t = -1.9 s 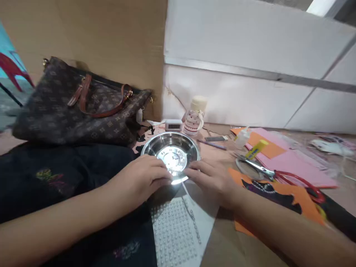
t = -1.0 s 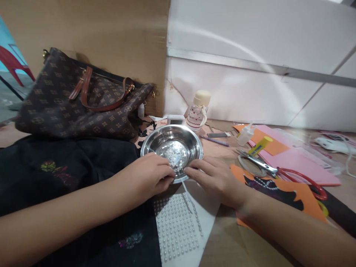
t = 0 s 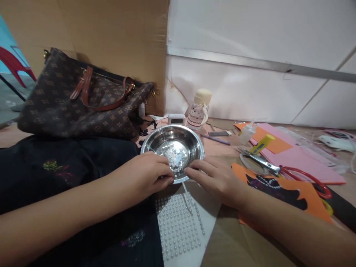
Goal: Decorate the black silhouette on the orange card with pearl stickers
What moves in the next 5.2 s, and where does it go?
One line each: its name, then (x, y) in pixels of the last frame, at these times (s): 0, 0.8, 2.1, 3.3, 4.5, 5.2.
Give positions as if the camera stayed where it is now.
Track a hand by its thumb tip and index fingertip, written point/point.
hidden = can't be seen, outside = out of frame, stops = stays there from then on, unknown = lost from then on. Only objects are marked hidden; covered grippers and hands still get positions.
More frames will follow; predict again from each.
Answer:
stainless steel bowl: (172, 151) (174, 151) (178, 147) (179, 146) (175, 151) (176, 155)
metal tweezers: hidden hidden hidden hidden (229, 143) (216, 162)
thin white sticker strip: (185, 188) (187, 182) (190, 173) (193, 176) stops
left hand: (171, 177)/(170, 183) (176, 170)/(175, 175) (173, 175)/(170, 186) (175, 172)/(171, 176) (168, 168)/(177, 174) (171, 173)/(178, 181)
right hand: (194, 175)/(186, 173) (195, 170)/(187, 169) (198, 163)/(189, 163) (262, 159)/(260, 165) (234, 149)/(232, 149) (216, 162)/(201, 158)

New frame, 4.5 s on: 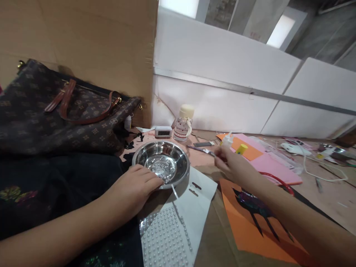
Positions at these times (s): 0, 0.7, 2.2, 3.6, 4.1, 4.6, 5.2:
stainless steel bowl: (161, 164) (163, 168) (162, 169) (162, 171) (162, 172) (164, 171) (165, 170)
metal tweezers: (211, 154) (195, 171) hidden hidden hidden (190, 172) (182, 179)
thin white sticker strip: (175, 192) (175, 192) (176, 197) (183, 207) (178, 202) (173, 196) (173, 196)
left hand: (154, 182)/(163, 188) (157, 187)/(164, 195) (163, 188)/(164, 195) (165, 198)/(164, 202) (165, 197)/(162, 203) (160, 193)/(160, 200) (160, 197)/(160, 200)
right hand: (216, 159)/(214, 159) (199, 173)/(185, 169) (187, 202)/(176, 192) (182, 212)/(179, 216) (181, 204)/(181, 210) (191, 182)/(184, 172) (190, 187)/(176, 178)

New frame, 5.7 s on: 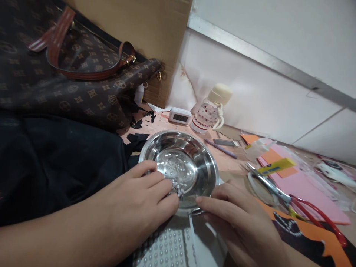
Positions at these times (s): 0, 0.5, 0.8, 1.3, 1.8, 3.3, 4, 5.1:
scissors with red and yellow handles: (286, 199) (286, 199) (286, 199) (286, 199) (286, 199) (286, 198) (294, 242) (234, 227)
metal tweezers: (201, 211) (199, 213) (199, 215) (199, 218) (205, 212) (250, 201) stops
thin white sticker strip: (192, 225) (192, 224) (191, 226) (192, 228) (190, 227) hidden hidden outside
left hand: (172, 211)/(168, 213) (174, 205)/(169, 213) (173, 209)/(169, 213) (175, 212)/(169, 213) (169, 210)/(171, 213) (169, 201)/(173, 212) (171, 196)/(172, 206) (162, 198)/(172, 209)
right hand: (211, 210)/(196, 205) (208, 212)/(193, 209) (208, 213)/(193, 212) (210, 214)/(196, 217) (212, 213)/(199, 206) (304, 220)/(281, 192) (294, 260)/(287, 223) (231, 230)/(236, 212)

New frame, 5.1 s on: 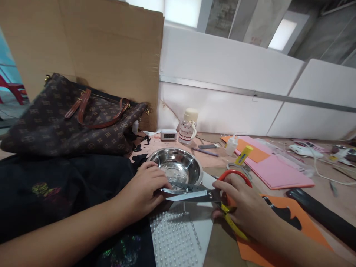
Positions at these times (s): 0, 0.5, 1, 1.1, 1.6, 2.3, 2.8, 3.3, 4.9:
scissors with red and yellow handles: (211, 196) (210, 196) (235, 168) (239, 164) (240, 167) stops
thin white sticker strip: (184, 207) (184, 207) (184, 207) (184, 207) (184, 207) (184, 207) (188, 202) (180, 205) (181, 196)
left hand: (162, 189)/(170, 194) (164, 189)/(168, 196) (168, 190)/(170, 196) (168, 190)/(170, 196) (168, 191)/(170, 197) (170, 185)/(171, 190) (171, 191)/(174, 195) (172, 195)/(178, 196) (174, 213)/(188, 214)

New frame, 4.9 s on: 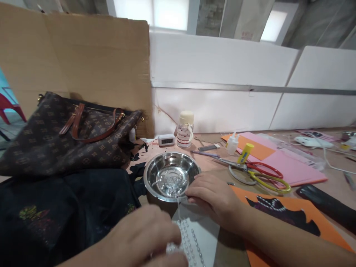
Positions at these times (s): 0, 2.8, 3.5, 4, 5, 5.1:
stainless steel bowl: (172, 176) (172, 177) (173, 178) (173, 177) (170, 185) (169, 185)
thin white sticker strip: (179, 208) (186, 209) (187, 210) (189, 208) (209, 223) (211, 223)
left hand: (169, 231)/(185, 231) (166, 214)/(177, 222) (154, 191)/(167, 191) (164, 199)/(168, 194) (167, 208)/(175, 210) (168, 207)/(175, 210)
right hand: (190, 198)/(185, 197) (193, 195)/(189, 196) (194, 195)/(188, 197) (195, 194)/(190, 194) (202, 212)/(192, 214) (201, 213)/(192, 214)

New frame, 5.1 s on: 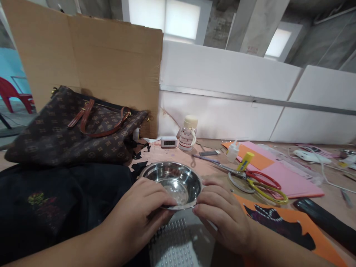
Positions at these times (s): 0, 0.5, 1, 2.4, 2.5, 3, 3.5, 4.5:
stainless steel bowl: (170, 185) (167, 173) stops
thin white sticker strip: (210, 225) (210, 221) (206, 242) (206, 235) (207, 236) (211, 236) (206, 235) (205, 240)
left hand: (170, 206)/(177, 209) (163, 193)/(171, 188) (181, 230)/(186, 231) (176, 236)/(181, 235) (177, 236)/(181, 235) (175, 236)/(183, 236) (175, 237)/(182, 234) (178, 233)/(185, 235)
right hand: (202, 213)/(193, 213) (204, 213)/(197, 220) (207, 233)/(203, 236) (205, 227)/(196, 233) (205, 227)/(196, 232) (207, 228)/(197, 227) (204, 227)/(195, 228) (206, 226)/(196, 234)

